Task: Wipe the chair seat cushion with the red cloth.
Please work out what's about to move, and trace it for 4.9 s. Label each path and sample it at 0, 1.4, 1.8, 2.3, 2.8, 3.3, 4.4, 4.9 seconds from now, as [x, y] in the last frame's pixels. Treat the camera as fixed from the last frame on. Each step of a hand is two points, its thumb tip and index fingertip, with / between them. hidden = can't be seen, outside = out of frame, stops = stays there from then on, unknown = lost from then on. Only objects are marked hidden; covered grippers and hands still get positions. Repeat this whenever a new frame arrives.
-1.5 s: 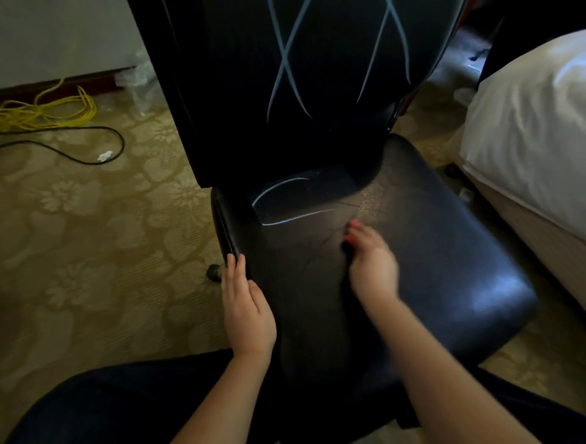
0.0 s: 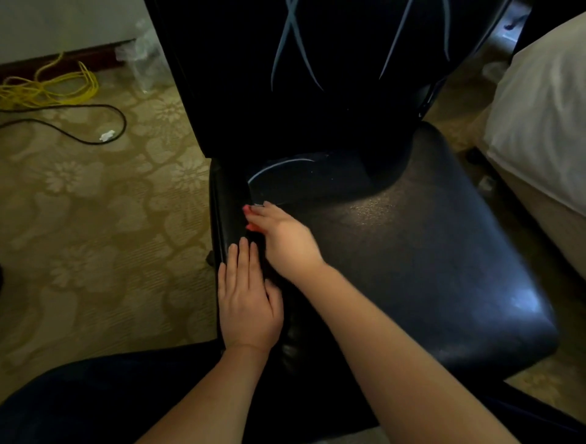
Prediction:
red cloth: [249, 218] [294, 162] [273, 151] [239, 149] [237, 147] [368, 166] [285, 307] [456, 321]
black leather swivel chair: [325, 165] [320, 160] [323, 156] [321, 150] [322, 150] [320, 155] [332, 178] [339, 173]
left hand: [263, 278]/[249, 245] [263, 277]/[250, 243] [262, 276]/[249, 242] [261, 275]/[251, 240] [261, 274]/[251, 239] [260, 271]/[251, 238] [254, 273]/[251, 251] [281, 316]/[261, 274]
right hand: [267, 232]/[247, 205] [315, 181]/[294, 154] [284, 169]/[273, 149] [249, 160]/[237, 142] [249, 154]/[234, 141] [377, 181]/[365, 163] [293, 331]/[284, 295] [459, 352]/[457, 314]

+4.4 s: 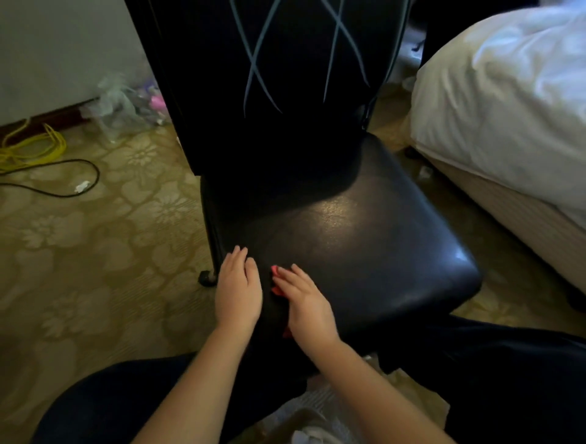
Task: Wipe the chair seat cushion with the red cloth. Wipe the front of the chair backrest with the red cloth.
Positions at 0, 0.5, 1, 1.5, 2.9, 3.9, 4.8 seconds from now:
red cloth: [277, 282] [406, 267] [293, 310] [419, 264] [453, 311] outside outside
black leather swivel chair: [293, 174] [298, 172] [374, 190] [407, 206] outside outside outside
left hand: [248, 257]/[242, 244] [275, 287]/[253, 260] [281, 254]/[264, 229] [285, 278]/[270, 253] [440, 291]/[419, 232] unknown
right hand: [287, 299]/[274, 272] [413, 289]/[406, 261] [302, 337]/[290, 307] [425, 290]/[423, 258] [502, 260]/[473, 241] unknown

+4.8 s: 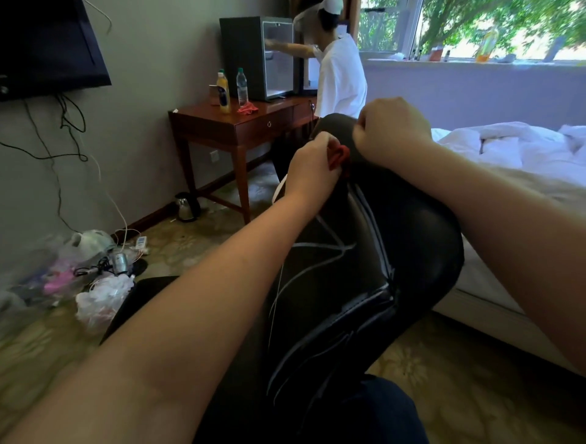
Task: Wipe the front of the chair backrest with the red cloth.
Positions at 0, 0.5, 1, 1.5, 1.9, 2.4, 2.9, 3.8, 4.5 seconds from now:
red cloth: [338, 155] [351, 184] [337, 144] [341, 154] [361, 218] [343, 165] [348, 173] [346, 177] [353, 181]
black leather swivel chair: [307, 307] [309, 310] [309, 298] [310, 297] [304, 304] [310, 293] [313, 291] [310, 291] [308, 288]
left hand: [336, 162]/[335, 151] [360, 186]/[356, 171] [336, 150]/[330, 142] [334, 162]/[339, 152] [349, 227]/[370, 216] [328, 170]/[350, 158] [346, 179]/[356, 169] [345, 185]/[346, 177] [365, 191]/[355, 189]
right hand: [364, 120]/[366, 123] [358, 130]/[360, 131] [362, 122]/[364, 124] [361, 125]/[363, 126] [363, 128]/[362, 128] [361, 127]/[361, 130] [358, 126]/[358, 127] [358, 135]/[357, 136] [352, 130]/[353, 133]

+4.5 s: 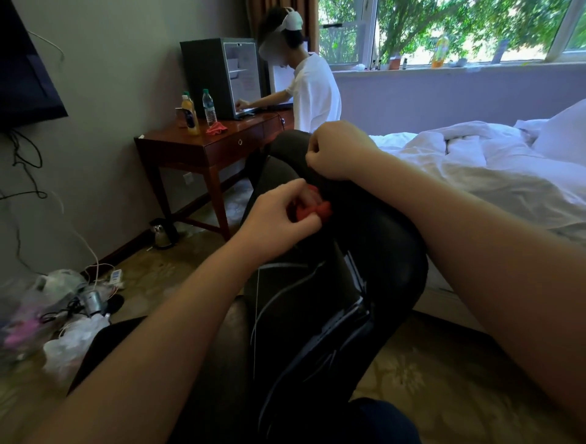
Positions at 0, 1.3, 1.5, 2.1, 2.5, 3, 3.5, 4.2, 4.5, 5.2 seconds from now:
red cloth: [313, 207] [320, 216] [341, 259] [342, 260] [303, 185] [305, 192] [323, 290] [295, 212] [306, 207] [349, 339]
black leather swivel chair: [284, 320] [283, 328] [274, 338] [285, 338] [286, 316] [285, 317] [274, 341] [281, 322] [284, 321] [278, 365]
left hand: [326, 216]/[316, 214] [333, 226]/[322, 219] [350, 274]/[340, 264] [351, 269]/[344, 263] [307, 192]/[303, 184] [315, 203]/[311, 193] [339, 287]/[344, 276] [306, 193]/[312, 181] [320, 202]/[323, 197] [368, 358]/[368, 317]
right hand: [310, 151]/[313, 152] [316, 147]/[315, 152] [314, 149]/[313, 154] [313, 155]/[312, 159] [311, 152]/[306, 161] [315, 148]/[310, 157] [320, 148]/[311, 157] [317, 152]/[311, 163] [316, 146]/[311, 154] [322, 169]/[315, 176]

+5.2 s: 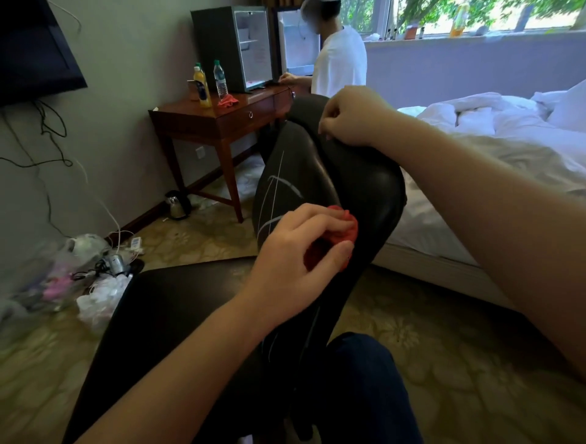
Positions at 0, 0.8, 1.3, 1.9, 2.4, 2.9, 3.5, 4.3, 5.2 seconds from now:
red cloth: [337, 236] [326, 247] [349, 232] [338, 241] [338, 231] [335, 245] [342, 234] [327, 252] [313, 279]
black leather swivel chair: [284, 284] [288, 272] [289, 270] [287, 268] [283, 271] [281, 275] [282, 277] [279, 278] [261, 274]
left hand: [349, 245]/[353, 223] [330, 250]/[322, 240] [349, 228]/[351, 210] [342, 221]/[349, 213] [342, 231]/[343, 211] [336, 220]/[336, 209] [344, 217]/[347, 201] [331, 227]/[337, 212] [307, 263]/[314, 248]
right hand: [323, 118]/[318, 126] [319, 117]/[318, 125] [319, 118]/[317, 124] [320, 113]/[318, 120] [327, 139]/[319, 147] [336, 136]/[326, 146] [336, 135]/[327, 145] [335, 145]/[327, 149] [339, 140]/[335, 143]

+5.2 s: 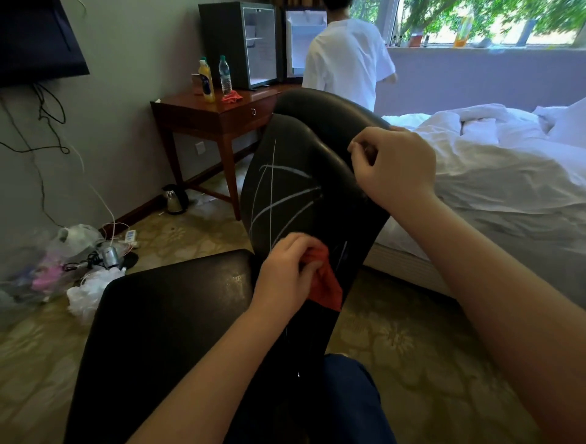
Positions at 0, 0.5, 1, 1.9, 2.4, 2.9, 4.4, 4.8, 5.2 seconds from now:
red cloth: [322, 277] [351, 246] [337, 238] [361, 230] [323, 261] [314, 292] [322, 286] [369, 239] [338, 280]
black leather swivel chair: [270, 270] [269, 264] [273, 261] [277, 259] [276, 268] [283, 256] [281, 263] stops
left hand: [317, 260]/[324, 246] [346, 224]/[353, 208] [334, 213]/[341, 200] [355, 204]/[362, 190] [320, 242]/[327, 227] [307, 273]/[311, 257] [313, 270]/[317, 254] [362, 205]/[357, 191] [329, 258]/[327, 245]
right hand: [358, 139]/[352, 141] [357, 142]/[352, 144] [344, 129]/[337, 135] [350, 128]/[342, 136] [349, 129]/[340, 137] [354, 127]/[344, 135] stops

